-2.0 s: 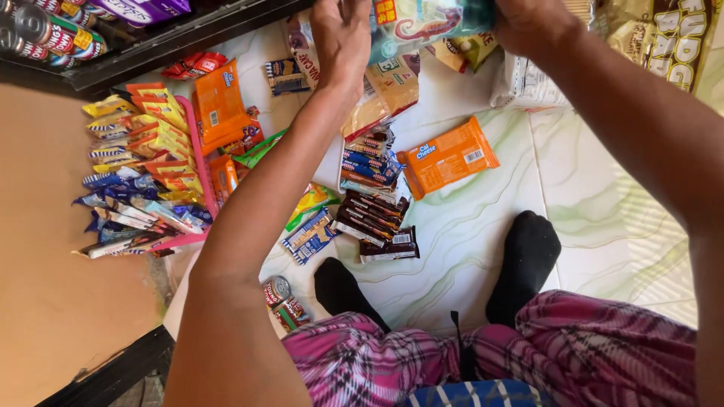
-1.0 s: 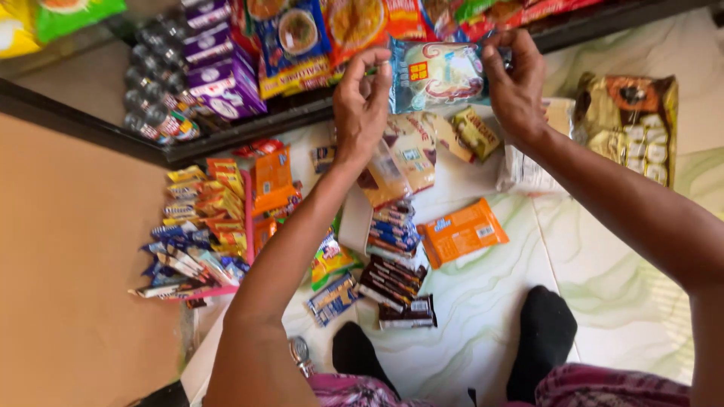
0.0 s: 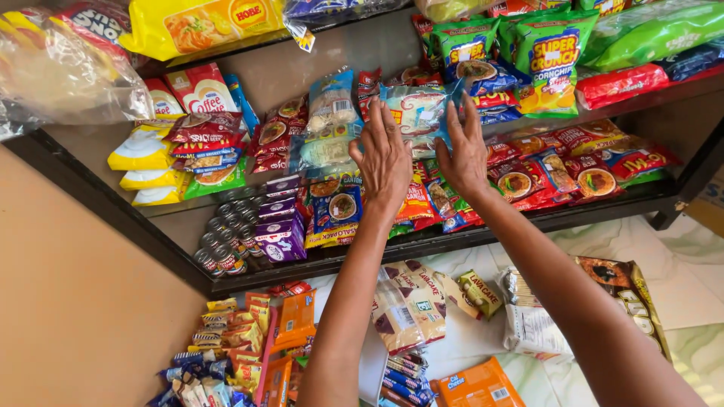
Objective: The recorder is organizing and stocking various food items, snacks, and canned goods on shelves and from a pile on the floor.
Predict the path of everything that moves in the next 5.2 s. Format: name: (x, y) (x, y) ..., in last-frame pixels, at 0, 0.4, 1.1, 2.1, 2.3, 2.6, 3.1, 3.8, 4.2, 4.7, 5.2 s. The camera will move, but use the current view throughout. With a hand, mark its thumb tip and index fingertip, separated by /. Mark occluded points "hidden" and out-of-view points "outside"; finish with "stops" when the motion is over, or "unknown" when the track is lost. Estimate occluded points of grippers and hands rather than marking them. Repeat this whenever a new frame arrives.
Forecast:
light blue noodle packet: (416, 111) (405, 133) (423, 118) stops
green Super Crunch corn chips bag: (336, 391) (336, 391) (336, 391) (336, 391) (336, 391) (336, 391) (336, 391) (334, 353) (367, 315) (422, 297) (445, 270)
cream Lava Cake multipack bag: (407, 303) (407, 303) (407, 303) (407, 303) (407, 303) (407, 303) (410, 296) (441, 284) stops
left hand: (409, 144)/(380, 103) (396, 158)/(385, 124) (395, 156)/(393, 123) (443, 229)/(438, 193) (434, 281)/(429, 254) (389, 287)/(375, 260) (359, 350)/(345, 314) (334, 339)/(315, 318) (363, 307)/(354, 301) (409, 281)/(409, 273) (419, 235)/(425, 231)
right hand: (440, 140)/(451, 100) (431, 151)/(438, 126) (410, 155)/(404, 124) (450, 214)/(452, 207) (452, 267)/(446, 257) (448, 307)/(424, 268) (449, 311)/(424, 299) (339, 333)/(338, 324) (361, 271)/(371, 279) (428, 234)/(431, 257) (456, 226)/(446, 231)

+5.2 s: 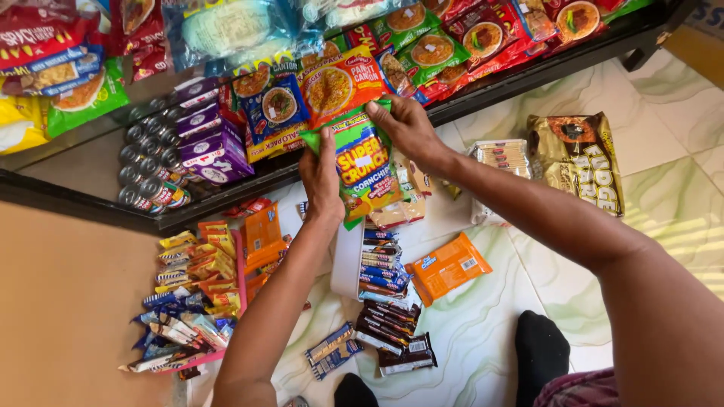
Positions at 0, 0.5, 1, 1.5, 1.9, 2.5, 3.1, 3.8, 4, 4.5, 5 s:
green Super Crunch corn chips bag: (359, 163) (360, 123) outside outside outside outside outside outside outside outside outside
left hand: (324, 132)/(335, 127) (306, 83)/(326, 90) outside outside outside outside outside outside outside outside outside
right hand: (364, 113)/(357, 121) (383, 60)/(378, 69) outside outside outside outside outside outside outside outside outside

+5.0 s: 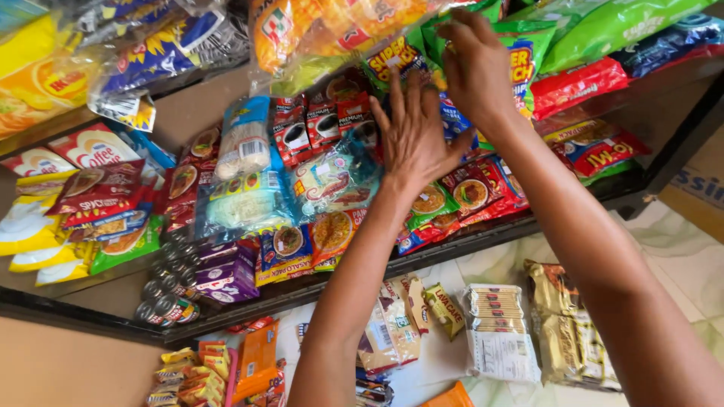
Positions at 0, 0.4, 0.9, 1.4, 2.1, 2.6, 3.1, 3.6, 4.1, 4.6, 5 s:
green Super Crunch corn chips bag: (402, 62) (412, 63) (403, 55) (399, 70) (393, 79) stops
blue instant noodle packet: (447, 113) (457, 125) (427, 123) (421, 131) (415, 110) (409, 99) (411, 129) stops
left hand: (474, 134)/(433, 87) (466, 97)/(430, 59) (426, 81)/(416, 49) (402, 80)/(381, 51) (401, 93)/(393, 92) (408, 96)/(398, 88) (456, 151)/(428, 110) (457, 164)/(432, 116) (340, 219)/(323, 180) (331, 212)/(313, 170) (331, 211)/(310, 171)
right hand: (454, 62)/(450, 40) (488, 114)/(498, 65) (441, 139)/(440, 105) (443, 150)/(428, 105) (426, 149)/(403, 113) (412, 143)/(404, 97) (444, 145)/(450, 103) (434, 151)/(450, 106) (380, 207)/(367, 174) (336, 228)/(326, 185) (335, 224)/(328, 183)

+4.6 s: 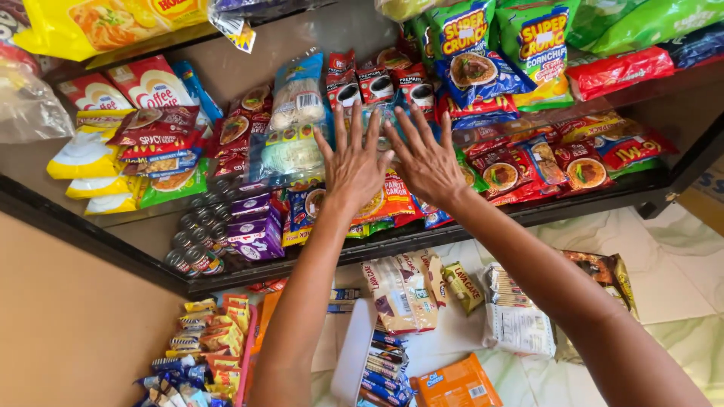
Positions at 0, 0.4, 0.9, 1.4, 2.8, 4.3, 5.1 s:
pink plastic basket: (215, 360) (215, 360) (215, 360) (215, 360) (215, 360) (215, 360) (273, 387)
bunch of yellow and blue snack packets: (201, 354) (201, 354) (201, 354) (201, 354) (201, 354) (201, 354) (253, 387)
orange Cal Cheese pack: (267, 317) (267, 317) (267, 317) (267, 317) (321, 328) (240, 335) (240, 335)
white plastic tray of snack bars: (373, 362) (373, 362) (373, 362) (373, 362) (390, 364) (436, 338) (436, 338)
left hand: (388, 151)/(376, 108) (388, 150)/(375, 108) (370, 193)/(358, 156) (326, 289)/(312, 263) (350, 355)/(348, 344) outside outside
right hand: (392, 167)/(388, 123) (390, 163)/(389, 122) (371, 185)/(365, 148) (324, 285)/(308, 261) (366, 331)/(356, 312) (316, 354)/(317, 347) (345, 392)/(333, 388)

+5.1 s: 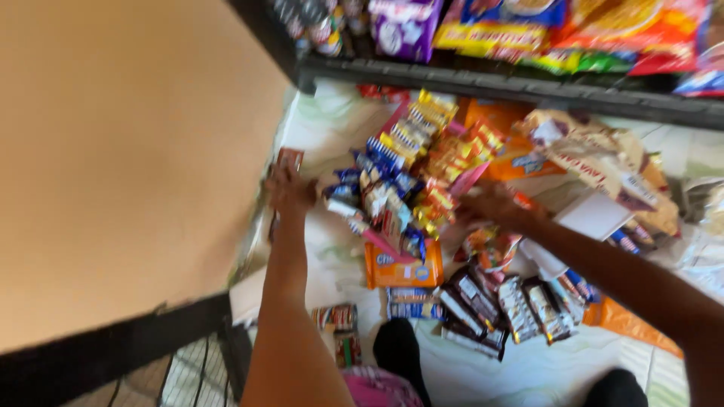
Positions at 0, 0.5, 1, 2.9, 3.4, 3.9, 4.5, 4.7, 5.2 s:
pink plastic basket: (413, 181) (436, 174) (456, 170) (512, 137) (503, 128) (484, 136) (473, 163) (477, 182) (551, 178)
bunch of yellow and blue snack packets: (407, 175) (432, 167) (450, 162) (506, 124) (503, 116) (481, 124) (466, 166) (464, 192) (518, 219)
right hand: (465, 216)/(453, 206) (468, 185)/(466, 189) (480, 188)/(481, 198) (531, 147)/(532, 151) unknown

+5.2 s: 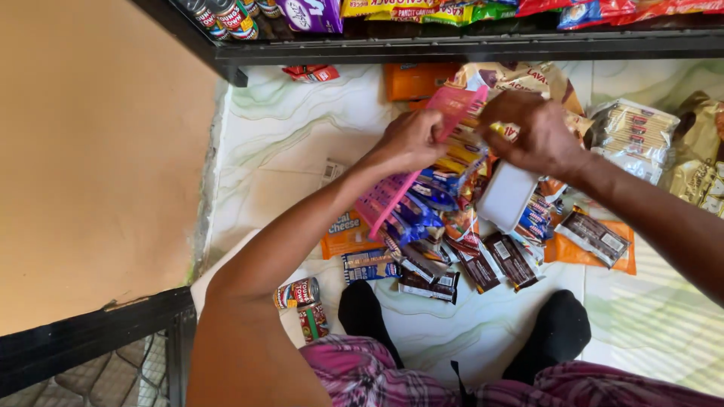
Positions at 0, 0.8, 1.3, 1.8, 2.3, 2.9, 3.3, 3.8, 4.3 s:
pink plastic basket: (421, 164) (456, 125) (434, 142) (436, 142) (435, 142) (449, 126) (452, 125) (457, 131) (498, 148)
bunch of yellow and blue snack packets: (441, 187) (458, 235) stops
empty white plastic tray: hidden hidden hidden hidden hidden hidden hidden (387, 63) (381, 105)
small red snack packet: (310, 74) (310, 74) (310, 74) (302, 42) (340, 7) (340, 7) (340, 7) hidden hidden
left hand: (440, 148)/(437, 137) (467, 141)/(489, 118) (344, 109)/(330, 91) (321, 66)/(265, 61) (329, 49)/(318, 39) (364, 53)/(353, 42) (366, 40)/(359, 36) (390, 103)/(375, 104) (395, 171)/(389, 132)
right hand: (484, 141)/(481, 133) (499, 148)/(510, 115) (505, 148)/(477, 105) (507, 156)/(475, 110) (508, 166)/(474, 111) (524, 131)/(491, 93) (542, 127)/(485, 94) (557, 130)/(488, 89) (577, 124)/(525, 60)

